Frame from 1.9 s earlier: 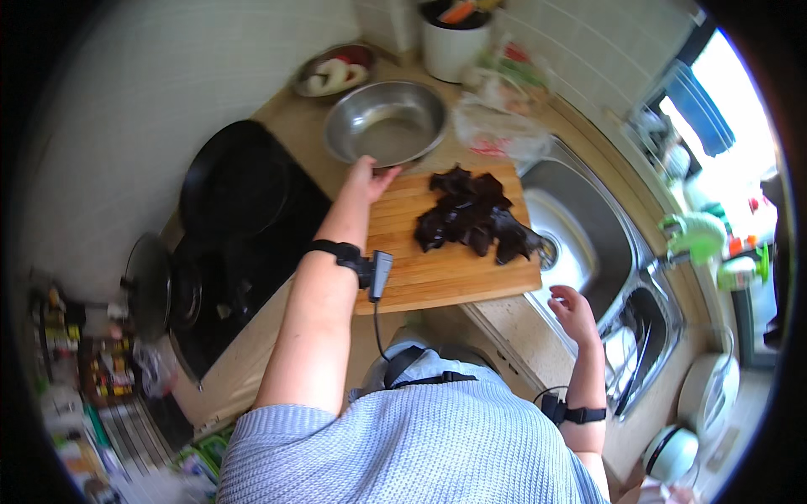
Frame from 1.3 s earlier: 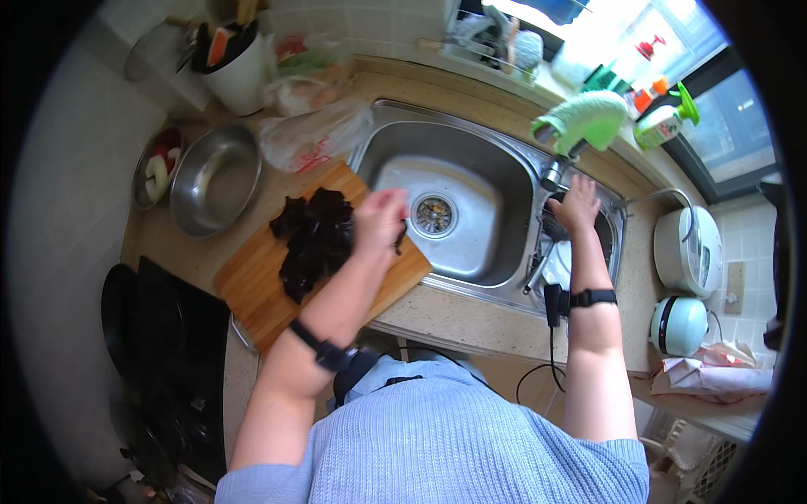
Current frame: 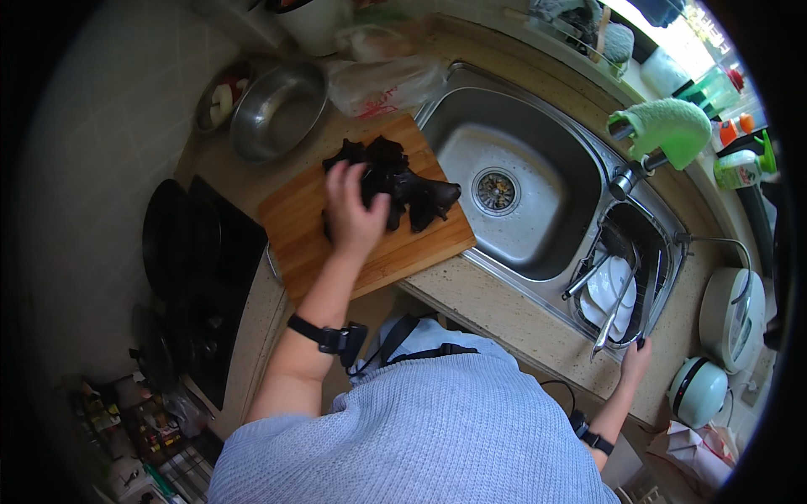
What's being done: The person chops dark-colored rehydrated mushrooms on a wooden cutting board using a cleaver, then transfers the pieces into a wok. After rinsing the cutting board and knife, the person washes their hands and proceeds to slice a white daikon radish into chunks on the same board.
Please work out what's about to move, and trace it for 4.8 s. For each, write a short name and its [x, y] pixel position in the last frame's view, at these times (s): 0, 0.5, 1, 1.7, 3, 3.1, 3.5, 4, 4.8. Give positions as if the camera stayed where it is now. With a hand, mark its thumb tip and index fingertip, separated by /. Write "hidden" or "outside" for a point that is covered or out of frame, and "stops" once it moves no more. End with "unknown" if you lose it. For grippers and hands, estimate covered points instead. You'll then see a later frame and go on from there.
cleaver with black handle: [651, 297] [523, 238] [448, 228] [376, 269] [367, 262] [361, 260] [337, 263] [335, 260] [362, 196]
dark wood ear mushroom piece: [348, 198] [356, 177] [310, 194] [306, 231] [319, 248] [329, 262] stops
left hand: [378, 194]/[362, 170] [345, 168]/[342, 152] [291, 201]/[293, 196] [290, 215]/[283, 194] [319, 247]/[313, 234] [321, 254]/[313, 242] [320, 254]/[319, 250] [321, 254]/[320, 252] [323, 233]/[321, 226]
right hand: [632, 344]/[640, 337] [537, 316]/[540, 297] [473, 303]/[472, 287] [431, 303]/[424, 286] [411, 309]/[396, 280] [405, 309]/[389, 277] [393, 309]/[373, 278] [388, 309]/[373, 277] [402, 258]/[394, 226]

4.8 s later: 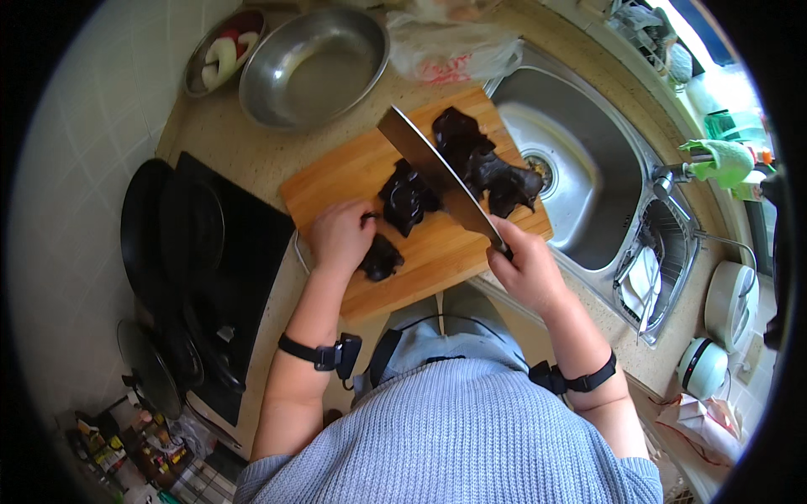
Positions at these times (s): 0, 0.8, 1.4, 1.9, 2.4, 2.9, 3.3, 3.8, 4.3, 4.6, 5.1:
cleaver with black handle: [441, 179] [432, 211] [434, 209] [445, 210] [442, 216] [441, 219] [438, 221] [447, 213] [452, 216] [444, 217] [442, 215]
dark wood ear mushroom piece: [380, 256] [371, 262] [352, 237] [352, 236] [346, 231] [346, 209] [355, 213] [357, 212] [355, 219] [353, 218] [350, 214]
left hand: [370, 220]/[366, 211] [352, 256]/[344, 235] [352, 256]/[337, 221] [355, 239]/[343, 222] [335, 215]/[334, 214] [319, 217]/[326, 217] [325, 220]/[306, 207] [335, 210]/[332, 212] [333, 225]/[328, 221] [340, 233]/[334, 217] [325, 221]/[316, 207]
right hand: [494, 255]/[482, 217] [492, 270]/[480, 241] [488, 272]/[482, 245] [493, 275]/[485, 245] [492, 278]/[484, 252] stops

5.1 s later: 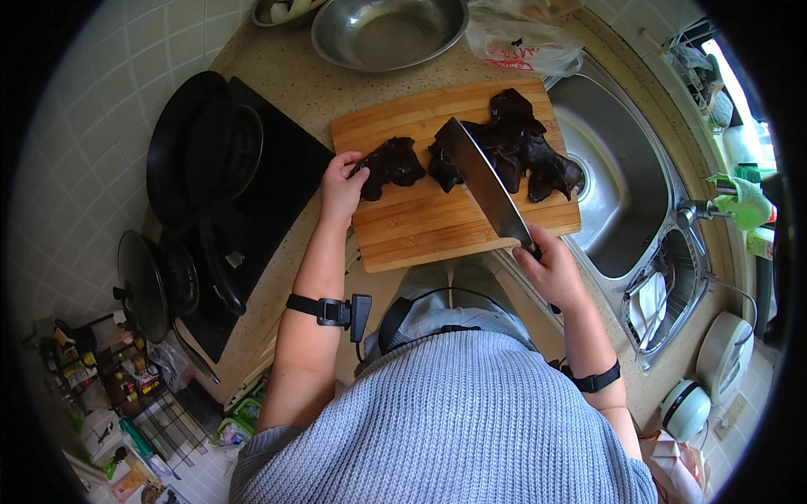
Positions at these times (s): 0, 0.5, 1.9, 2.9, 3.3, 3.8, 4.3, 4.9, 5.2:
cleaver with black handle: [484, 183] [476, 179] [444, 174] [389, 201] [370, 189] [473, 145] [482, 134] [524, 156] [493, 152]
dark wood ear mushroom piece: [391, 166] [391, 170] [388, 176] [382, 184] [379, 183] [378, 167] hidden hidden hidden
dark wood ear mushroom piece: [445, 166] [445, 166] [445, 166] [445, 166] [445, 166] [445, 166] [445, 166] [471, 152] [404, 149]
left hand: [366, 167]/[359, 152] [380, 186]/[369, 158] [370, 185]/[356, 171] [360, 194]/[351, 190] [349, 192]/[344, 186] [363, 161]/[356, 156] [279, 109]/[258, 95] [446, 156]/[441, 152] [377, 145]/[377, 143]
right hand: [516, 254]/[514, 230] [508, 248]/[508, 221] [486, 242]/[483, 218] [433, 252]/[427, 227] [415, 233]/[417, 222] [492, 201]/[487, 189] [500, 199]/[498, 180] [534, 227]/[535, 205] [517, 225]/[516, 194]

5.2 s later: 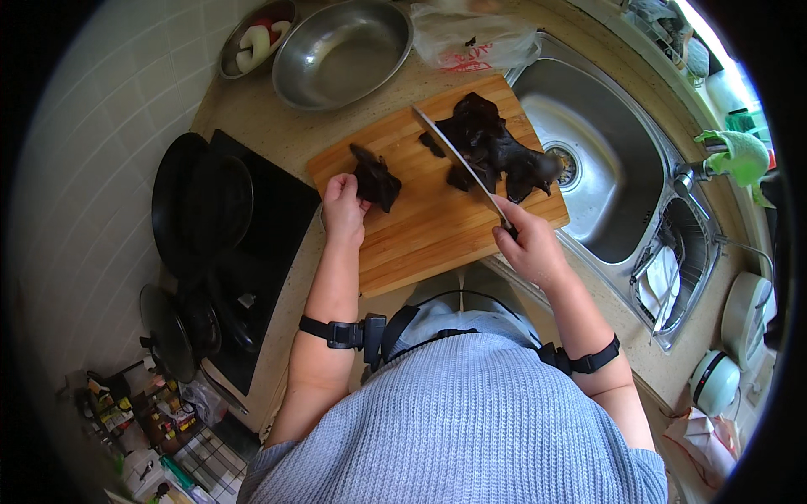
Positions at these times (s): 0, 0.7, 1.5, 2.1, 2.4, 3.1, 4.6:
cleaver with black handle: [463, 163] [407, 174] [441, 233] [432, 230] [442, 216] [428, 220] [448, 212]
dark wood ear mushroom piece: [375, 179] [353, 199] [394, 211] [396, 201] [395, 194] [394, 205] [389, 199]
left hand: [356, 175]/[356, 173] [353, 209]/[341, 188] [382, 233]/[382, 225] [388, 234]/[388, 226] [392, 234]/[391, 224] [396, 227]/[395, 220] [373, 232]/[363, 222]
right hand: [498, 231]/[493, 199] [446, 226]/[435, 190] [509, 272]/[487, 244] [508, 254]/[481, 232] [511, 242]/[485, 222] [506, 226]/[479, 213] [515, 219]/[493, 204]

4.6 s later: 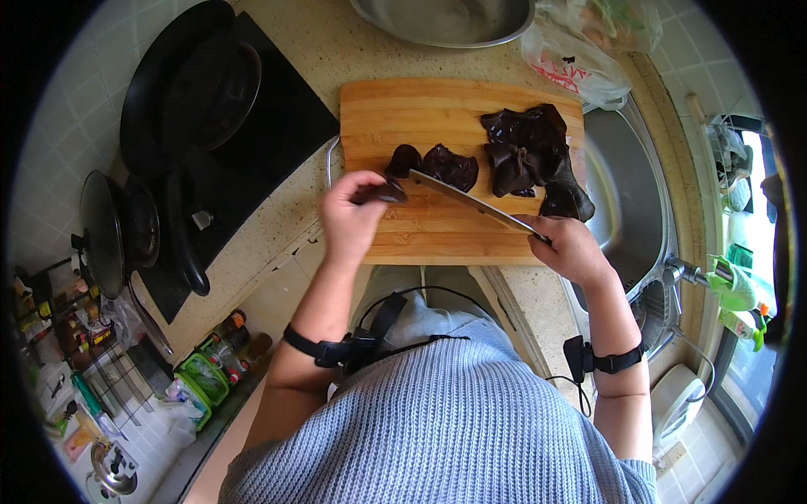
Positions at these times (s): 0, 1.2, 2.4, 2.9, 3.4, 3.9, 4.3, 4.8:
cleaver with black handle: [473, 204] [494, 199] [463, 191] [461, 192] [452, 193] [450, 186] [454, 187] [449, 182]
dark wood ear mushroom piece: [435, 169] [408, 145] [437, 173] [434, 174] [440, 173] [441, 171] [448, 169] [441, 171]
left hand: [388, 193]/[383, 178] [407, 144]/[406, 144] [415, 167]/[407, 161] [414, 165]/[404, 156] [414, 166]/[406, 160] [411, 170]/[406, 163] [421, 175]/[416, 163] [417, 174]/[413, 160]
right hand: [537, 242]/[521, 218] [531, 271]/[527, 242] [497, 268]/[497, 237] [489, 274]/[492, 243] [483, 270]/[483, 234] [490, 250]/[484, 219] [498, 255]/[494, 224] [497, 252]/[491, 221]

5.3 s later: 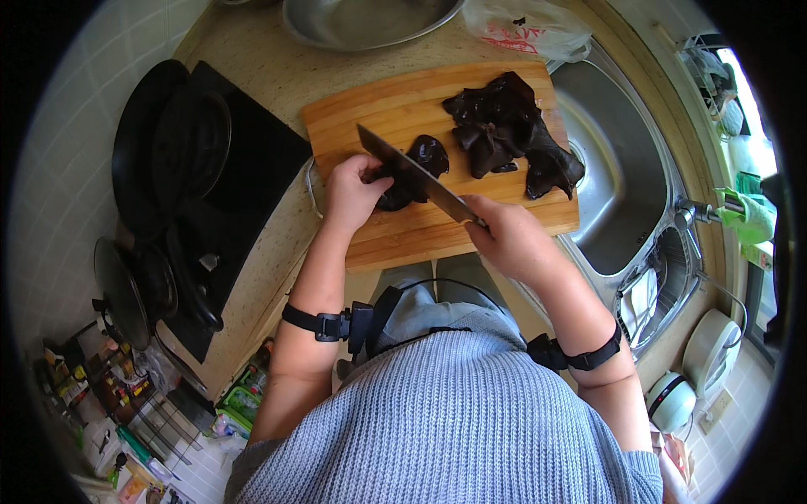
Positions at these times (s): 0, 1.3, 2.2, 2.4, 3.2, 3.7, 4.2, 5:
cleaver with black handle: [419, 178] [488, 165] [443, 179] [442, 178] [452, 142] [570, 173] [549, 161] [557, 169]
dark wood ear mushroom piece: [415, 170] [424, 159] [400, 133] [404, 137] [394, 136] [394, 136] [377, 123] hidden
small dark mushroom stem: hidden hidden [379, 164] [382, 165] [375, 159] [513, 27] stops
left hand: [388, 180]/[380, 170] [416, 164]/[394, 146] [393, 165]/[385, 157] [390, 166]/[383, 155] [372, 172]/[365, 149] [485, 34]/[469, 13] [378, 127]/[379, 107] [472, 153]/[484, 122]
right hand: [472, 227]/[463, 203] [520, 241]/[519, 217] [502, 238]/[489, 209] [508, 232]/[491, 203] [498, 213]/[492, 187] [570, 248]/[572, 223] [559, 241]/[561, 214] [562, 245]/[564, 219]

